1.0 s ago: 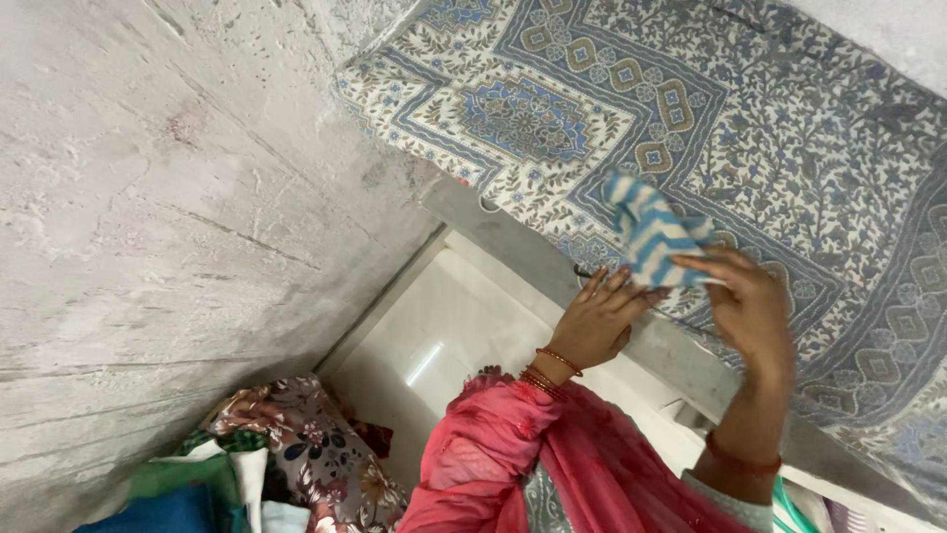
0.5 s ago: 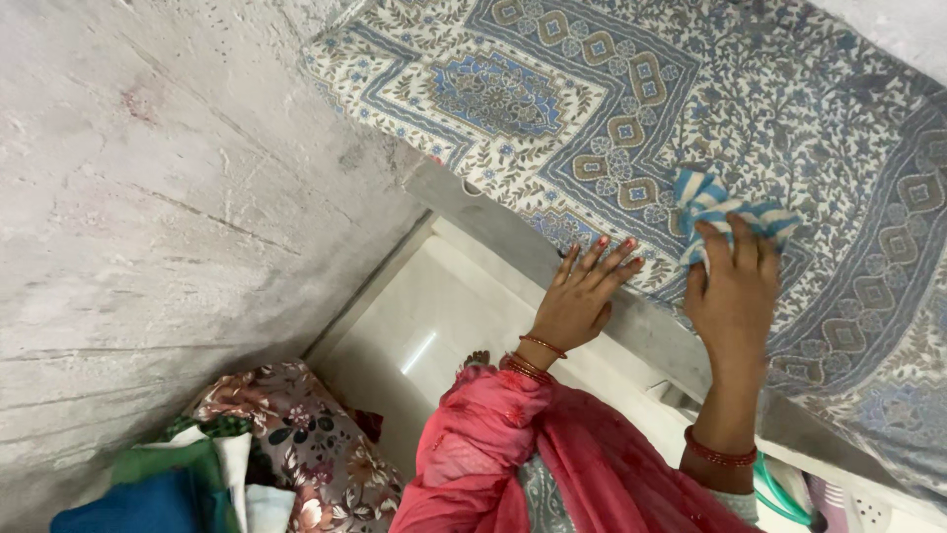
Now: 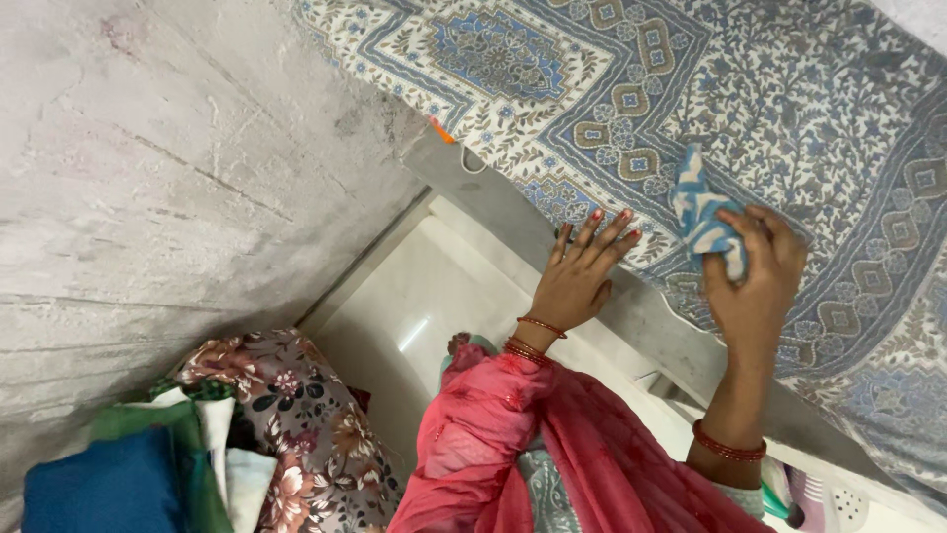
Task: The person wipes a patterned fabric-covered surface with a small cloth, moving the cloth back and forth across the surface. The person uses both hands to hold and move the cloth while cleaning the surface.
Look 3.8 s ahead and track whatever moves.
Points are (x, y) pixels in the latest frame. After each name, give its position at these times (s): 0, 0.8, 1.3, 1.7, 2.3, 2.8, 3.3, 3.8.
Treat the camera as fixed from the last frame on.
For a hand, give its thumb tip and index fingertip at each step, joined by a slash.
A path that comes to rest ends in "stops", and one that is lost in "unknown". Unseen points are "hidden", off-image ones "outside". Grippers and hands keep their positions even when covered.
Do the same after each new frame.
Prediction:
blue and white striped cloth: (707, 219) (606, 245) (569, 207) (543, 256) (468, 338) (326, 398) outside outside
left hand: (602, 282)/(637, 233) (604, 305)/(610, 264) (562, 332)/(566, 306) (504, 369)/(505, 344) (448, 354)/(438, 328) (302, 425)/(282, 396) outside outside
right hand: (704, 258)/(711, 223) (635, 267)/(624, 238) (573, 262)/(548, 243) (580, 248)/(554, 235) (496, 316)/(477, 309) (339, 368)/(302, 362) (203, 517)/outside outside

